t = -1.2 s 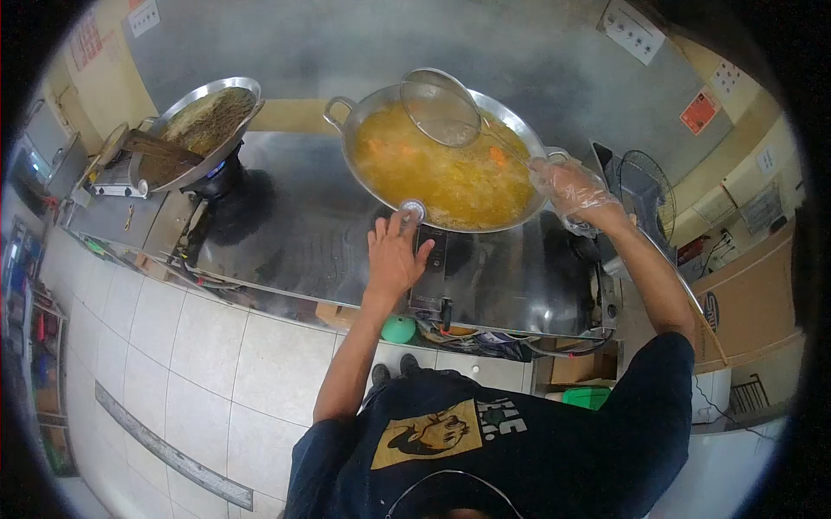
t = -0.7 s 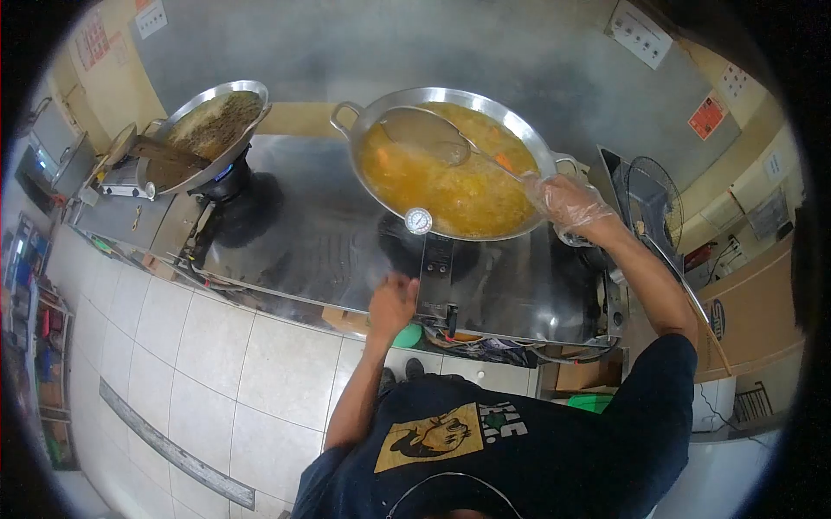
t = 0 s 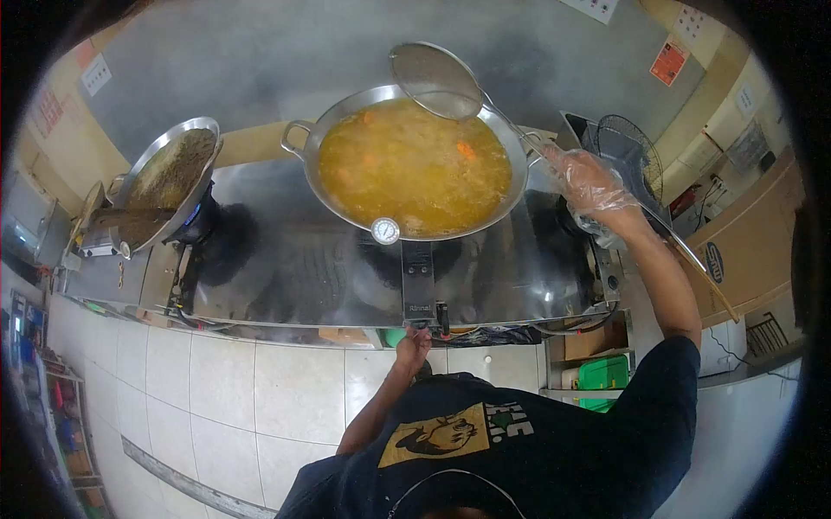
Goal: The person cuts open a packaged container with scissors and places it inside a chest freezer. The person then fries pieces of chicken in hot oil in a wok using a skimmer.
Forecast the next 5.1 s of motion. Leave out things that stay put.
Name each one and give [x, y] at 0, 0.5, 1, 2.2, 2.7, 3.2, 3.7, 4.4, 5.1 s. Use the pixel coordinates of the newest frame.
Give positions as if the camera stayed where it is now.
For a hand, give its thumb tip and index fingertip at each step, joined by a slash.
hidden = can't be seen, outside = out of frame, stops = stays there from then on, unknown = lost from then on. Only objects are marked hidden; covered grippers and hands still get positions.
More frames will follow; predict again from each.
metal fine-mesh skimmer: [441, 83] [465, 120] [489, 112] [484, 105] [476, 100] [470, 100] [564, 148] [637, 182] [638, 276]
left hand: [409, 323]/[418, 324] [415, 313]/[424, 310] [421, 315]/[424, 322] [364, 366]/[368, 374] [315, 421]/[318, 422] [296, 433]/[300, 432] [338, 458]/[338, 456] [371, 496]/[372, 495] outside
right hand: [563, 179]/[542, 150] [569, 195]/[560, 185] [573, 197]/[563, 177] [572, 196]/[565, 180] [550, 192]/[548, 175] [529, 183]/[525, 182] [598, 212]/[590, 210] [643, 228]/[640, 233] [598, 310]/[594, 285]

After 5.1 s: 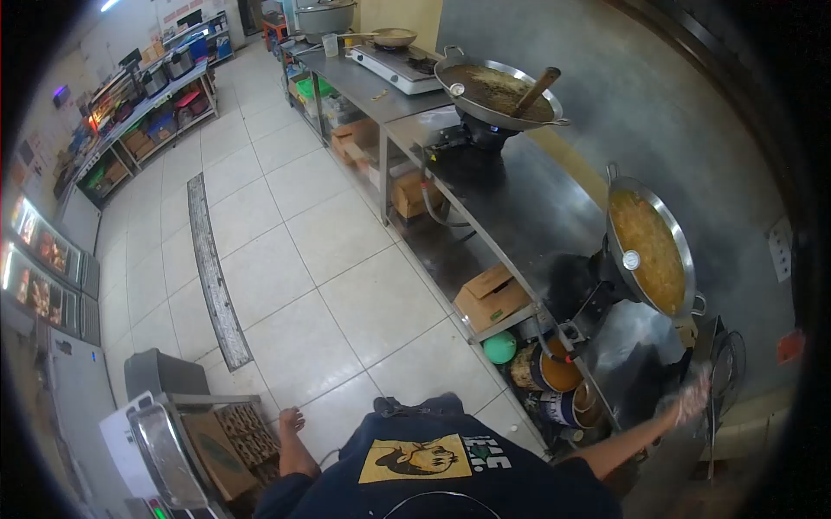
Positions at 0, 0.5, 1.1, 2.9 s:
left hand: [296, 405]/[299, 408] [272, 355]/[274, 360] [250, 396]/[253, 397] [94, 374]/[97, 372]
right hand: [700, 371]/[701, 364] [411, 247]/[397, 250] [207, 202]/[207, 218] [62, 346]/[71, 348]

